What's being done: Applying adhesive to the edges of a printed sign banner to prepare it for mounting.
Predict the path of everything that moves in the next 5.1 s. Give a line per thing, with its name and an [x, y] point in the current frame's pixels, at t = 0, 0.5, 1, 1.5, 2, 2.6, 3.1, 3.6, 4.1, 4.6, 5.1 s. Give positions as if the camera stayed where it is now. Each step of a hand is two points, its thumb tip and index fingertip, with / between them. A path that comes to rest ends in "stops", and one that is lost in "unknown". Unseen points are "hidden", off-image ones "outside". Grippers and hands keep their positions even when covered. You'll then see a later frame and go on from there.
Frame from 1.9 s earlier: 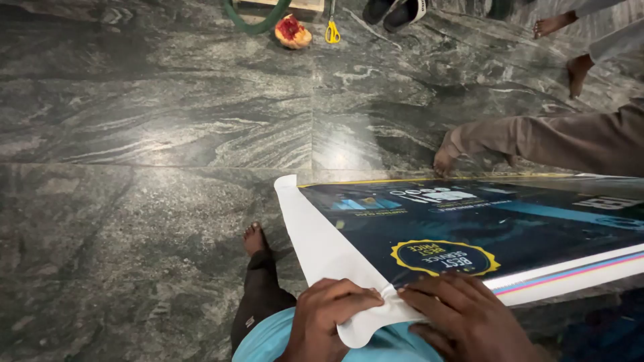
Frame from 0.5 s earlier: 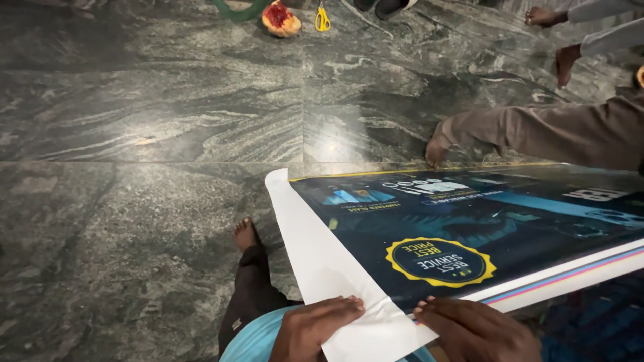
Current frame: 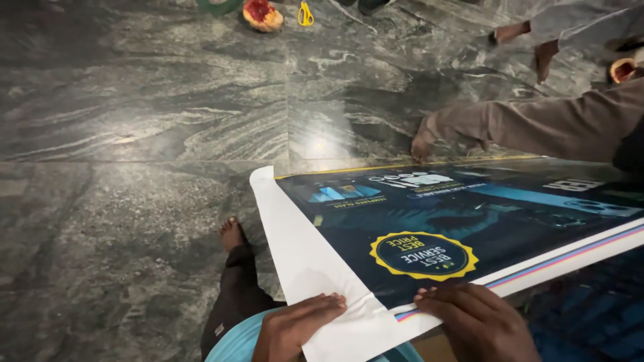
left hand: [328, 331]/[336, 306] [340, 341]/[341, 305] [351, 338]/[358, 305] [345, 335]/[353, 306] [351, 341]/[379, 305] [375, 348]/[388, 308] [367, 334]/[386, 305] [367, 341]/[392, 318] [364, 336]/[390, 318] [332, 343]/[368, 284] [308, 300]/[323, 278]
right hand: [435, 317]/[423, 302] [442, 320]/[430, 303] [436, 323]/[407, 289] [423, 320]/[407, 296] [429, 331]/[417, 317] [423, 324]/[410, 307] [413, 323]/[405, 296] [430, 286]/[409, 341] [428, 293]/[447, 347] [424, 295]/[424, 339] [424, 292]/[421, 338]

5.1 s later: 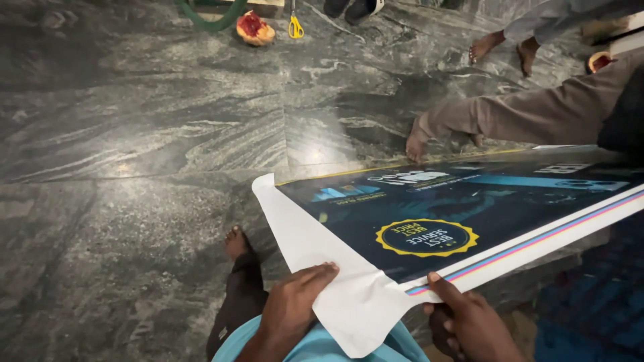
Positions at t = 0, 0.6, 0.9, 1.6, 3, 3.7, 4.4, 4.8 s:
left hand: [323, 289]/[335, 267] [329, 298]/[356, 255] [339, 285]/[361, 252] [329, 287]/[350, 254] [325, 236]/[322, 254] [368, 298]/[372, 237] [329, 268]/[347, 238] [323, 279]/[338, 250]
right hand: [431, 271]/[432, 315] [428, 269]/[430, 314] [431, 274]/[431, 316] [417, 270]/[432, 311] [417, 272]/[410, 308] [416, 276]/[406, 309] [414, 268]/[406, 305] [411, 270]/[404, 308]

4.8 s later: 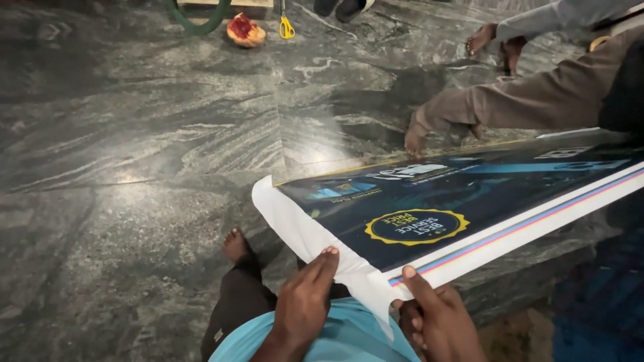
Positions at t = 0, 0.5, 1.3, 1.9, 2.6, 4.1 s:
dark blue printed sign banner with white border: [445, 204] [443, 200] [442, 201] [469, 199] [478, 202] [509, 195]
left hand: [320, 279]/[332, 249] [326, 278]/[334, 252] [333, 271]/[340, 241] [428, 274]/[441, 206] [419, 222]/[384, 178] [441, 212]/[432, 177]
right hand: [405, 263]/[401, 303] [408, 277]/[401, 295] [399, 285]/[380, 302] [387, 271]/[377, 252] [379, 250]/[363, 266] [448, 221]/[421, 227]

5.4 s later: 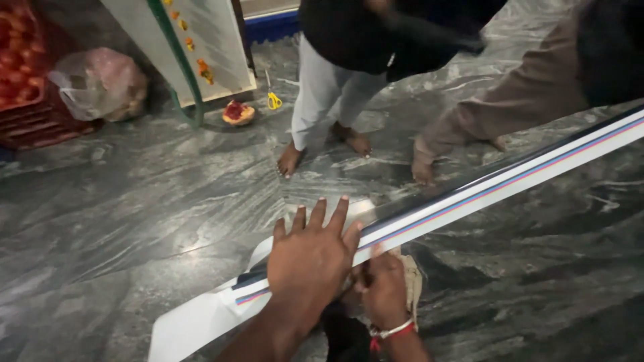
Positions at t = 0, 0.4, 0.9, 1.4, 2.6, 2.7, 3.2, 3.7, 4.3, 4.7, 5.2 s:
dark blue printed sign banner with white border: [428, 213] [433, 211] [440, 215] [446, 215] [453, 198] [452, 201] [466, 204] [480, 200] [483, 197] [480, 206] [475, 207]
left hand: [358, 234]/[342, 193] [361, 222]/[341, 182] [395, 231]/[362, 197] [395, 227]/[372, 192] [419, 208]/[388, 172] [417, 207]/[387, 172] [418, 221]/[385, 179] [467, 207]/[443, 163] [463, 197]/[433, 152] [466, 214]/[434, 181] [468, 203]/[442, 158]
right hand: [378, 245]/[359, 266] [401, 230]/[389, 250] [404, 243]/[384, 242] [449, 215]/[425, 229] [426, 215]/[412, 223] [453, 199]/[432, 222] [442, 218]/[427, 238] [437, 223]/[416, 242] [486, 199]/[468, 216] [450, 241]/[433, 250] [491, 204]/[471, 229]

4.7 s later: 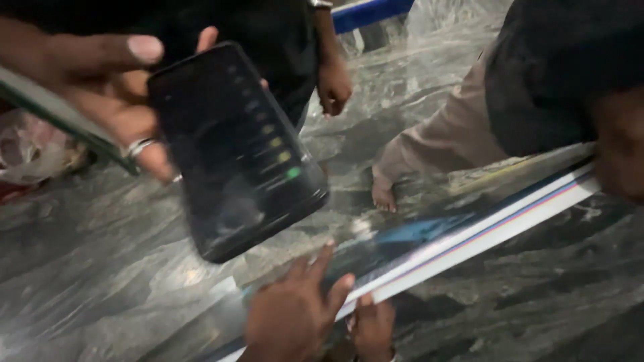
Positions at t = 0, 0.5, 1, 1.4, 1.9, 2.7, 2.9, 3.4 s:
dark blue printed sign banner with white border: [387, 261] [369, 270] [377, 268] [373, 273] [364, 268] [388, 248] [397, 262] [406, 272]
left hand: [345, 288]/[323, 244] [343, 278]/[322, 222] [348, 286]/[327, 223] [355, 273]/[337, 231] [355, 279]/[340, 224] [387, 243]/[357, 198] [391, 257]/[362, 209] [398, 272]/[369, 220]
right hand: [367, 296]/[355, 304] [399, 259]/[379, 287] [397, 263]/[385, 281] [385, 274]/[369, 281] [426, 240]/[415, 266] [446, 277]/[409, 274] [445, 245]/[421, 260] [449, 255]/[438, 275]

